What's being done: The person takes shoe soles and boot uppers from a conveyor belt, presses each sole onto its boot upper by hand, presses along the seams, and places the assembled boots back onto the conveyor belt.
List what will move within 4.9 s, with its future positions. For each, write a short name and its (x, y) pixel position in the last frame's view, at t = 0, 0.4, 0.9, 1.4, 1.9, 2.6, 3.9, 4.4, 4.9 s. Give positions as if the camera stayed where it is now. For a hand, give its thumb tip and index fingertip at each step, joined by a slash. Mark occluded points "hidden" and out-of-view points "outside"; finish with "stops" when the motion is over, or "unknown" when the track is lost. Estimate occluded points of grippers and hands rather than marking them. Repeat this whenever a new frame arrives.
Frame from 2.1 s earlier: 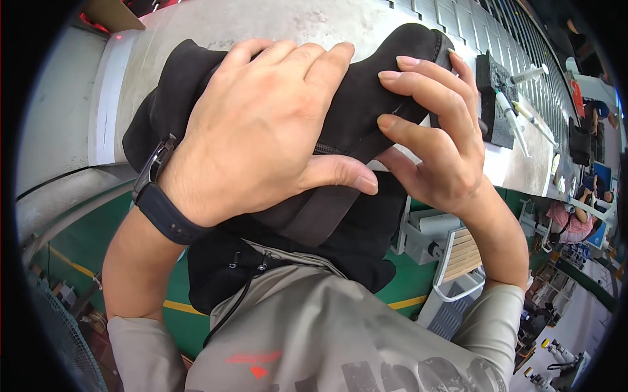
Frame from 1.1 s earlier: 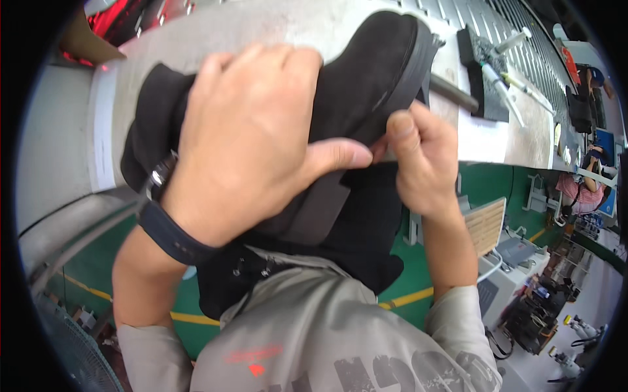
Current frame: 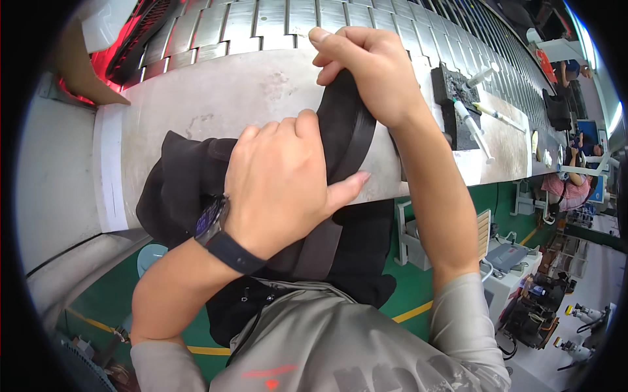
dark suede boot with side zipper: (289, 181) (292, 188) (279, 205) (275, 195) (250, 173) (291, 195) (302, 167) (301, 164) (471, 209)
left hand: (346, 178)/(310, 119) (357, 200)/(324, 133) (325, 155)/(282, 151) (324, 219)/(295, 155) (235, 111)/(217, 72) (338, 103)/(314, 117) (306, 73)/(294, 79) (287, 60)/(295, 46) (439, 275)/(473, 80)
right hand: (321, 31)/(322, 60) (394, 20)/(336, 69) (399, 76)/(380, 58) (336, 103)/(331, 90) (346, 129)/(350, 152) (425, 74)/(344, 86) (342, 259)/(390, 182) (327, 250)/(381, 193) (605, 200)/(503, 37)

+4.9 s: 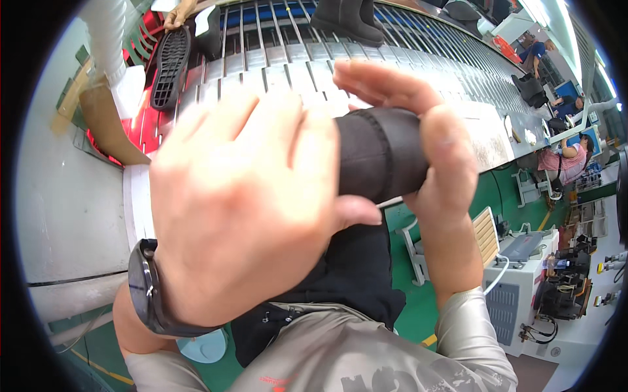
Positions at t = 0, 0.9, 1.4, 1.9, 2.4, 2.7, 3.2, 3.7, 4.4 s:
dark suede boot with side zipper: (358, 162) (332, 170) (323, 244) (321, 240) (307, 230) (342, 209) (321, 260) (315, 279) (310, 266)
left hand: (368, 213)/(323, 106) (376, 219)/(326, 147) (347, 281)/(351, 272) (336, 282)/(341, 271) (372, 291)/(384, 270) (305, 215)/(321, 169) (389, 306)/(407, 288) (277, 248)/(264, 168) (244, 179)/(283, 182)
right hand: (453, 112)/(377, 63) (396, 197)/(392, 162) (414, 290)/(389, 222) (495, 242)/(399, 198) (380, 317)/(375, 223) (382, 297)/(397, 222) (318, 298)/(313, 264) (319, 275)/(316, 252) (324, 259)/(316, 243)

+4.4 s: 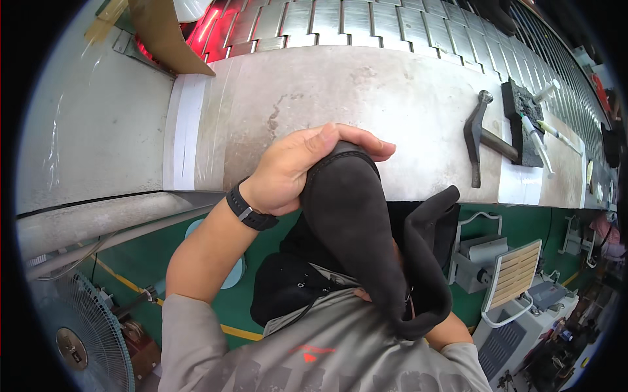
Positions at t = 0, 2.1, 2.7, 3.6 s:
dark suede boot with side zipper: (373, 245) (455, 132) outside outside
left hand: (333, 119)/(379, 138) (326, 26)/(345, 53) (356, 57)/(355, 64) (366, 88)/(350, 92)
right hand: (389, 239)/(382, 216) (522, 155)/(485, 64) outside (381, 52)/(388, 49)

